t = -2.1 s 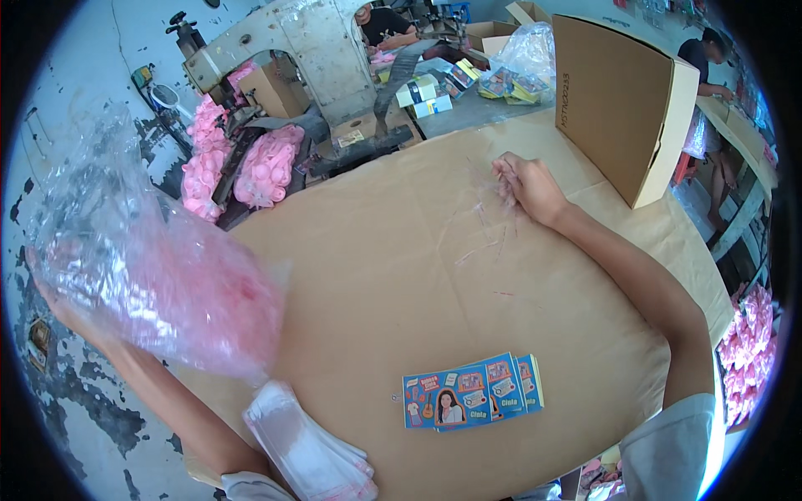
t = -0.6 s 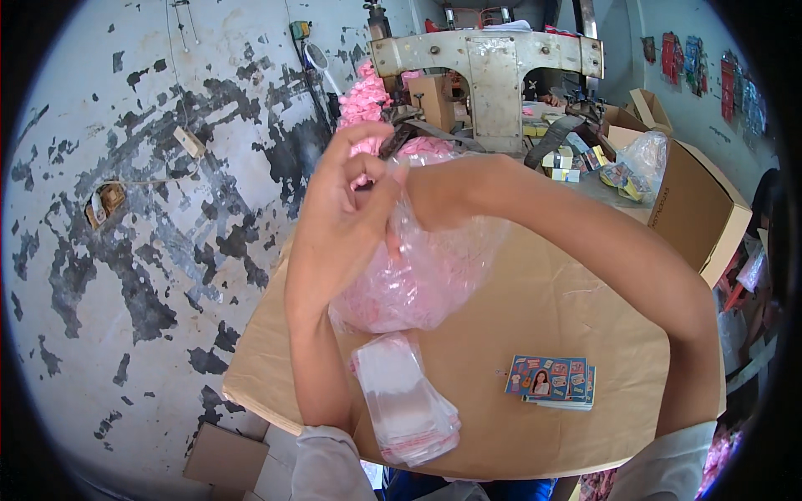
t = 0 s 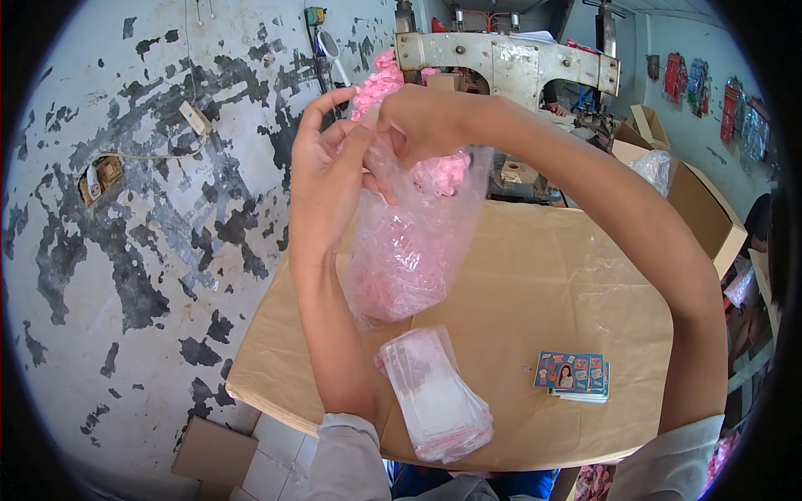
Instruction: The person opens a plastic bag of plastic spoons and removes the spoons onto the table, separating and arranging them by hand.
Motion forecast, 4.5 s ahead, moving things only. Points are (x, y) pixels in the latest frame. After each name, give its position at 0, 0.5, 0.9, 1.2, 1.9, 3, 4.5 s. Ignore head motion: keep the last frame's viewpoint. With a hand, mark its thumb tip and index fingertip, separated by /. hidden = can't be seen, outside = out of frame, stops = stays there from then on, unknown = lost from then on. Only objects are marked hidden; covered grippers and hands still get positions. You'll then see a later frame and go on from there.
clear bag of pink plastic scraps: (407, 238) (410, 237) (421, 237) (440, 233) (431, 232) (428, 226) (401, 225)
left hand: (378, 115)/(363, 90) (374, 116)/(361, 88) (386, 118)/(370, 94) (408, 124)/(391, 96) (386, 117)/(366, 92) (380, 114)/(353, 84) (349, 114)/(329, 89)
right hand: (409, 169)/(390, 158) (417, 165)/(400, 161) (448, 166)/(409, 153) (502, 151)/(488, 146) (622, 328)/(624, 297) (598, 359)/(590, 335) (579, 244)/(573, 232)

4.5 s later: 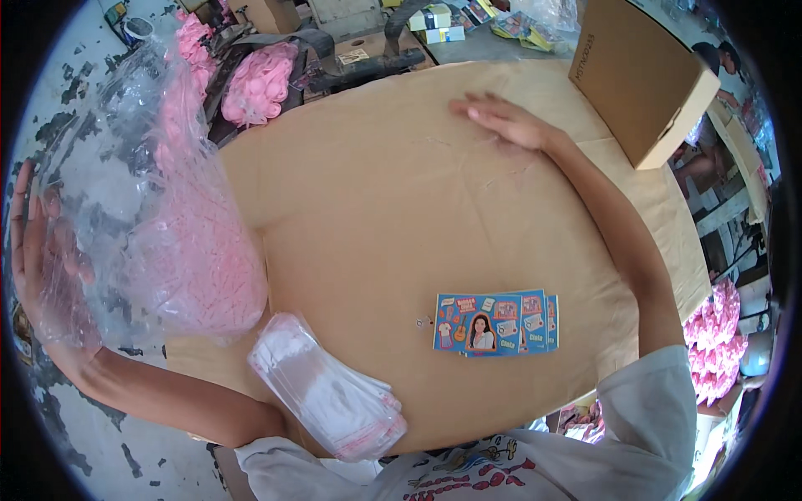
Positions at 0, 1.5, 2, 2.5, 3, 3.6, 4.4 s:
clear bag of pink plastic scraps: (175, 232) (160, 238) (141, 292) (134, 283) (156, 288) (154, 277) (147, 278)
left hand: (34, 206)/(31, 176) (32, 214)/(29, 188) (46, 209)/(39, 164) (34, 215)/(36, 185) (51, 205)/(43, 163) (43, 192)/(39, 161) (38, 206)/(35, 176)
right hand: (469, 111)/(460, 95) (477, 104)/(493, 111) (110, 205)/(141, 187) (133, 191)/(124, 167) (142, 171)/(131, 162) (152, 182)/(146, 190) (113, 188)/(101, 179)

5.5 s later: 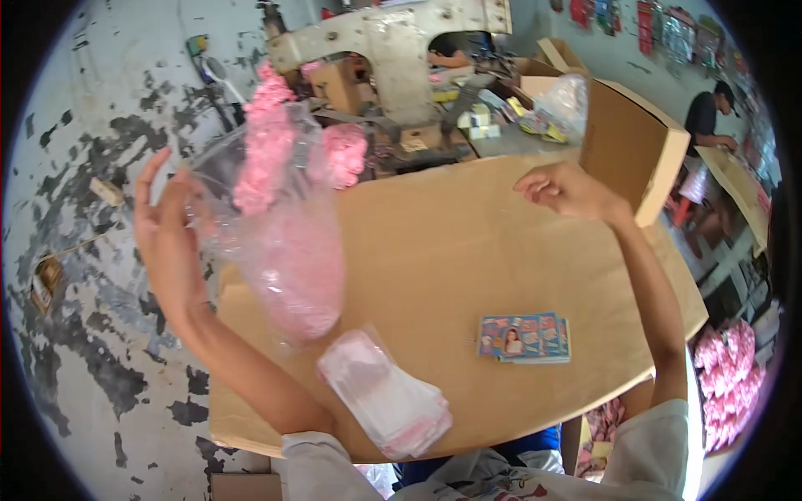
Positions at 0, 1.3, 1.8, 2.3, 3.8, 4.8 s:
clear bag of pink plastic scraps: (286, 238) (318, 249) (320, 254) (319, 248) (306, 252) (327, 239)
left hand: (181, 166)/(171, 150) (238, 165)/(224, 143) (239, 162)/(230, 142) (245, 157)/(237, 140) (219, 163)/(219, 145) (278, 192)/(283, 181)
right hand: (530, 195)/(517, 185) (350, 134)/(326, 133) (315, 161)/(291, 178) (345, 131)/(334, 146) (294, 178)/(290, 190) (273, 157)/(261, 159)

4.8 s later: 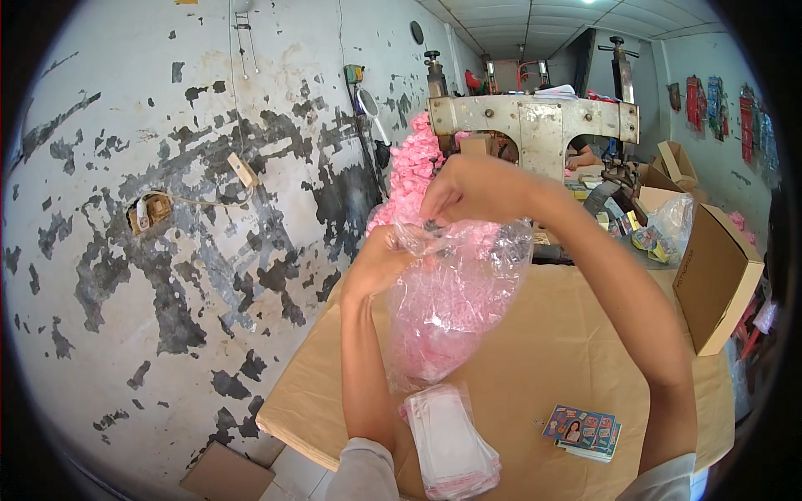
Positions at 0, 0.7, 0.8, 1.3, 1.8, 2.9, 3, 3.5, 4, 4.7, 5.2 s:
clear bag of pink plastic scraps: (451, 298) (459, 308) (461, 302) (446, 292) (478, 250) (552, 182) (547, 183) (552, 194) stops
left hand: (432, 246)/(437, 239) (444, 259)/(450, 227) (440, 258)/(444, 227) (428, 247)/(429, 219) (400, 194)/(380, 183) (382, 217)/(371, 209) (383, 218)/(372, 209) (435, 222)/(426, 194) (441, 471)/(440, 415) (469, 459)/(426, 426) (484, 457)/(440, 423)
right hand: (445, 219)/(433, 217) (461, 228)/(443, 236) (471, 202)/(451, 210) (510, 253)/(496, 222) (497, 158)/(501, 156) (546, 139)/(554, 127) (544, 135)/(554, 118) (590, 384)/(590, 355) (578, 458)/(586, 391) (576, 460)/(566, 417) (578, 460)/(569, 425)

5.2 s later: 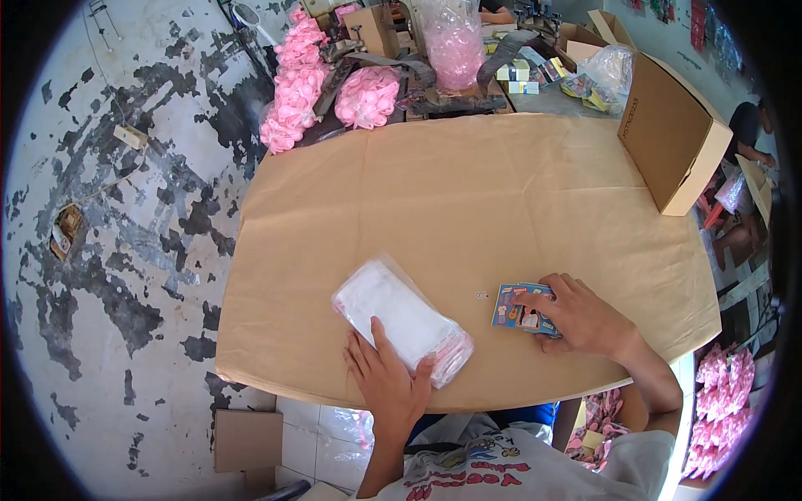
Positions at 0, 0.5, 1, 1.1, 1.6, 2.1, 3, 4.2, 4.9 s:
bag of pink plastic spoons: (298, 88) (298, 88) (298, 88) (298, 88) (281, 87) (262, 90) (298, 244) (330, 237) (330, 245)
left hand: (431, 349)/(372, 318) (360, 329)/(330, 294) (326, 200)/(304, 189) (330, 201)/(309, 189) (328, 195)/(307, 184) (327, 197)/(304, 188) (207, 217)/(223, 206) (364, 153)/(367, 148) (367, 201)/(376, 188)
right hand: (544, 337)/(522, 297) (542, 336)/(535, 287) (372, 161)/(371, 144) (336, 141)/(339, 128) (298, 56)/(301, 49) (256, 15)/(259, 14) (393, 162)/(383, 160) (397, 211)/(404, 200) (398, 199)/(398, 182)

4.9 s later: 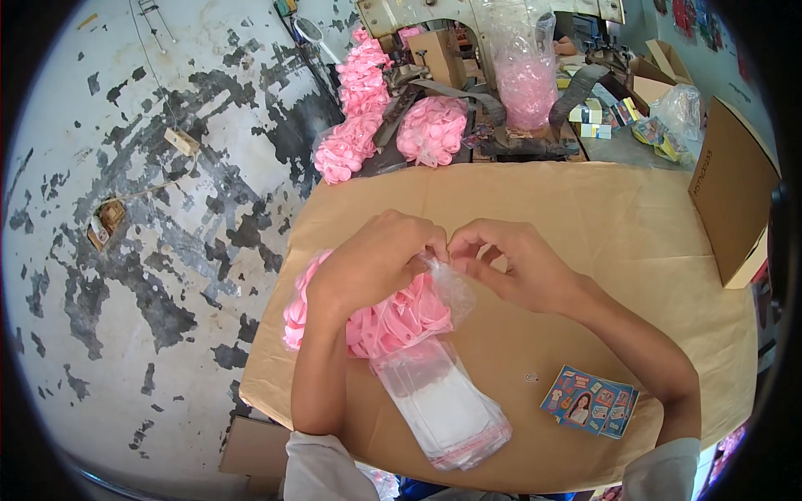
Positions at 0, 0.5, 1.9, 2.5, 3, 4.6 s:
bag of pink plastic spoons: (376, 311) (379, 297) (384, 289) (375, 292) (378, 290) (375, 296)
left hand: (424, 262)/(436, 249) (432, 275)/(445, 248) (435, 287)/(440, 286) (449, 285)/(452, 273) (442, 306)/(462, 285) (434, 282)/(443, 262)
right hand: (459, 267)/(462, 247) (465, 263)/(464, 247) (474, 281)/(473, 263) (476, 262)/(477, 247) (477, 274)/(482, 258) (470, 272)/(453, 251)

